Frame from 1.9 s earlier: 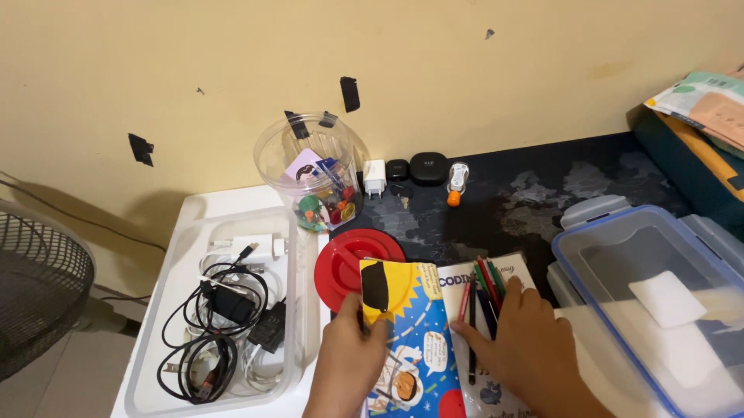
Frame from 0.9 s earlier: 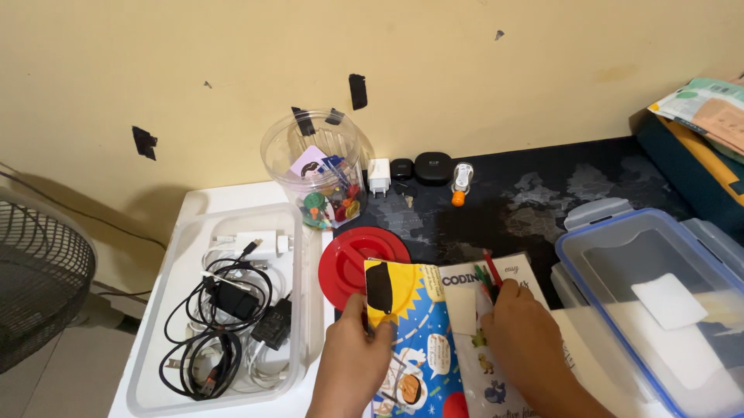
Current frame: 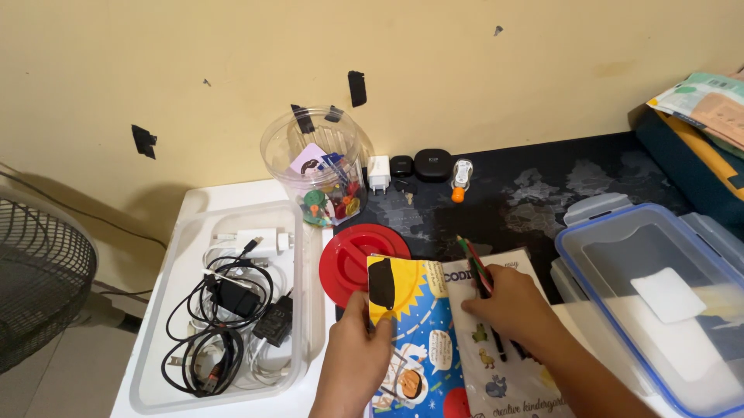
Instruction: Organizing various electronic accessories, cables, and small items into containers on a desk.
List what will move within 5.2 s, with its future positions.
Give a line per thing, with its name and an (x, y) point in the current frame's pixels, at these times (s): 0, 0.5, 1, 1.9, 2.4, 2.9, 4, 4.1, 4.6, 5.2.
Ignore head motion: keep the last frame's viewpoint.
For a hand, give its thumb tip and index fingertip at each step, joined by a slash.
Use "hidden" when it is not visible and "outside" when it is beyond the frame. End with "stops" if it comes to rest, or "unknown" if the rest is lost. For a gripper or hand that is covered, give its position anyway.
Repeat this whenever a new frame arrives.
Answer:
blue and yellow picture book: (416, 339) (431, 335) (501, 336) (501, 333) (495, 341) (487, 299) stops
bunch of colored pencils: (491, 296) (552, 287) (562, 297) (560, 300) (515, 292) (491, 299) (498, 289) stops
left hand: (387, 318)/(380, 302) (399, 315)/(397, 303) (466, 324)/(460, 310) (457, 326)/(434, 308) (484, 346)/(468, 295) (485, 355)/(468, 300) (486, 335)/(470, 286) (471, 318)/(455, 271) (428, 219)/(407, 187) (408, 210)/(390, 184)
right hand: (466, 305)/(482, 292) (525, 282)/(531, 287) (532, 299)/(541, 295) (542, 305)/(554, 299) (499, 296)/(519, 269) (486, 310)/(502, 267) (519, 280)/(526, 277) (505, 256)/(515, 254) (452, 179)/(457, 155) (420, 181)/(416, 147)

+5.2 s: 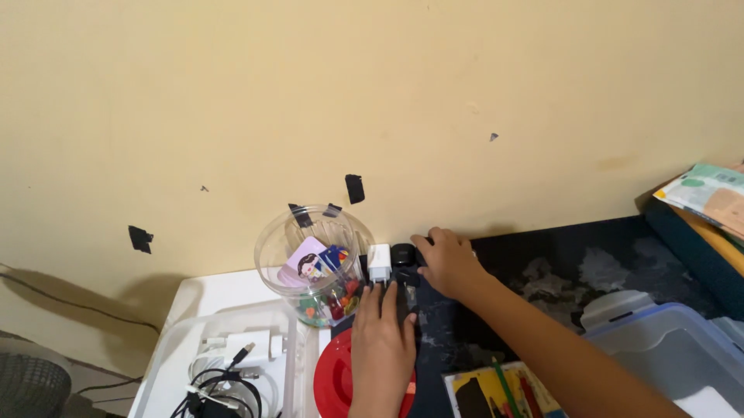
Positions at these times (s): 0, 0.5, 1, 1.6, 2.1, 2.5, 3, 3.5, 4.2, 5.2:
large black rounded case with logo: (423, 250) (424, 256) (423, 274) (274, 389) (220, 388) (264, 386) (270, 389) (265, 385) stops
small glossy black earbud case: (402, 254) (402, 254) (402, 254) (402, 254) (402, 254) (402, 254) (402, 254) (402, 254) (394, 258) (424, 247)
white plug charger: (379, 261) (379, 261) (379, 261) (379, 261) (379, 261) (379, 261) (379, 261) (379, 261) (374, 255) (401, 261)
left hand: (409, 315)/(389, 285) (411, 319)/(391, 290) (403, 313)/(375, 291) (270, 394)/(269, 366) (206, 407)/(197, 394) (253, 410)/(243, 402) (257, 410)/(239, 393) (322, 368)/(302, 336) (390, 287)/(375, 259) (403, 276)/(388, 255)
right hand: (422, 272)/(416, 238) (433, 279)/(417, 246) (425, 298)/(412, 252) outside/(234, 376) (233, 379)/(214, 350) (277, 372)/(256, 354) (287, 371)/(268, 358) (357, 313)/(354, 299) (399, 263)/(390, 247) (412, 264)/(416, 235)

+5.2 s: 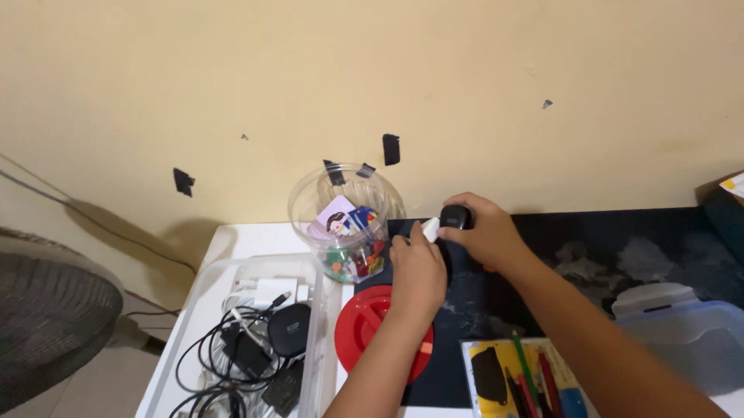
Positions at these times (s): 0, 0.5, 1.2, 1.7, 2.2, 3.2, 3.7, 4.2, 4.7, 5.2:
small glossy black earbud case: (456, 217) (429, 242) (274, 371) outside outside stops
white plug charger: (430, 230) (384, 277) (205, 365) (182, 367) (232, 344) (418, 263) (419, 263) (427, 266) hidden hidden
small keys with black heads: (429, 261) (429, 261) (429, 261) (429, 261) (429, 261) (438, 255) (443, 244) (450, 232) (437, 258) (432, 283)
left hand: (431, 245)/(417, 222) (354, 287)/(378, 268) (157, 403)/(196, 359) (137, 402)/(172, 363) (194, 377)/(224, 342) (418, 288)/(404, 254) (420, 287)/(413, 256) (432, 286)/(417, 254) (427, 276)/(427, 252) (421, 295)/(419, 270)
right hand: (441, 233)/(448, 205) (430, 252)/(415, 220) (274, 396)/(252, 361) outside outside/(264, 410) (437, 260)/(436, 254) (442, 247)/(444, 249) (463, 226)/(463, 226) (452, 241)/(449, 244) (450, 263)/(443, 259)

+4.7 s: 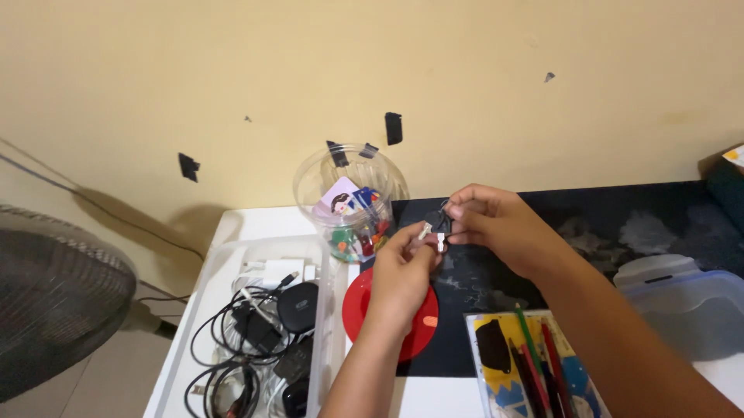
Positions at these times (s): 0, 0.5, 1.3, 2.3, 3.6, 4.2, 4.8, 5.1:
small keys with black heads: (438, 228) (432, 249) (440, 258) (394, 274) (198, 371) (222, 385) hidden hidden
left hand: (430, 246)/(429, 224) (423, 258)/(421, 235) (417, 253)/(414, 234) (394, 285)/(391, 265) (201, 371)/(200, 356) (212, 389)/(218, 375) (219, 374)/(210, 362) (232, 347)/(231, 341)
right hand: (453, 210)/(450, 213) (450, 226)/(443, 222) (463, 231)/(455, 223) (409, 248)/(416, 242) (240, 363)/(230, 353) (261, 370)/(249, 362) (260, 366)/(253, 356) (346, 350)/(348, 337)

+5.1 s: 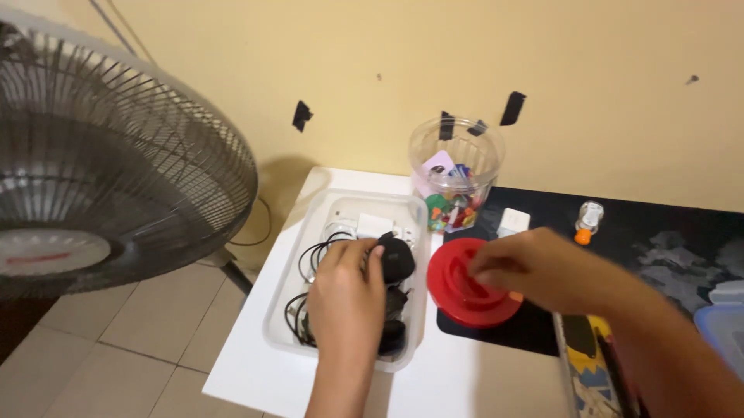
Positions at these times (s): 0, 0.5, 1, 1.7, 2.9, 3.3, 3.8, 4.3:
white plug charger: (514, 224) (514, 224) (514, 230) (476, 223) (374, 269) (376, 267) stops
left hand: (376, 249)/(371, 246) (514, 258)/(504, 252) (513, 268)/(502, 251) (478, 227)/(467, 222) (367, 257)/(360, 252) (386, 234)/(370, 215) (486, 285)/(471, 257) (488, 300)/(443, 257)
right hand: (473, 275)/(469, 268) (533, 239)/(525, 218) (528, 239)/(504, 222) (466, 252)/(473, 219) (383, 273)/(392, 271) (427, 247)/(427, 238) (506, 257)/(508, 243) (494, 264)/(504, 256)

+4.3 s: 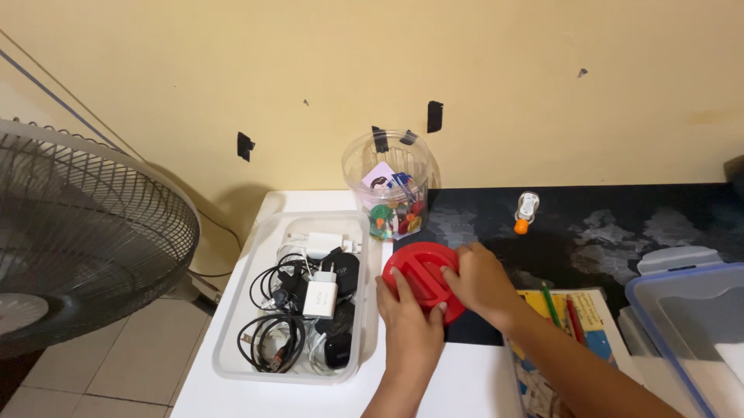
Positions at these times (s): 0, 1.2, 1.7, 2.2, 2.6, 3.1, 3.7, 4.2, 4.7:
round red lid: (423, 282) (458, 194) (526, 171) (604, 191) (584, 170) (507, 174) (492, 191) (499, 189) (500, 186)
clear plastic jar of small toys: (389, 187) (388, 183) (401, 182) (462, 210) (475, 218) (472, 222) (474, 234) stops
left hand: (441, 306)/(393, 271) (380, 180)/(354, 152) (365, 171)/(354, 160) (425, 183)/(418, 170) (436, 167)/(430, 167) (492, 246)/(403, 188) (504, 263)/(426, 196) (509, 259)/(441, 197) (509, 257)/(442, 197)
right hand: (446, 268)/(456, 259) (485, 178)/(499, 162) (558, 160)/(571, 151) (642, 181)/(661, 178) (623, 159)/(635, 145) (524, 143)/(521, 130) (501, 162)/(496, 155) (497, 187)/(491, 169) (504, 185)/(481, 174)

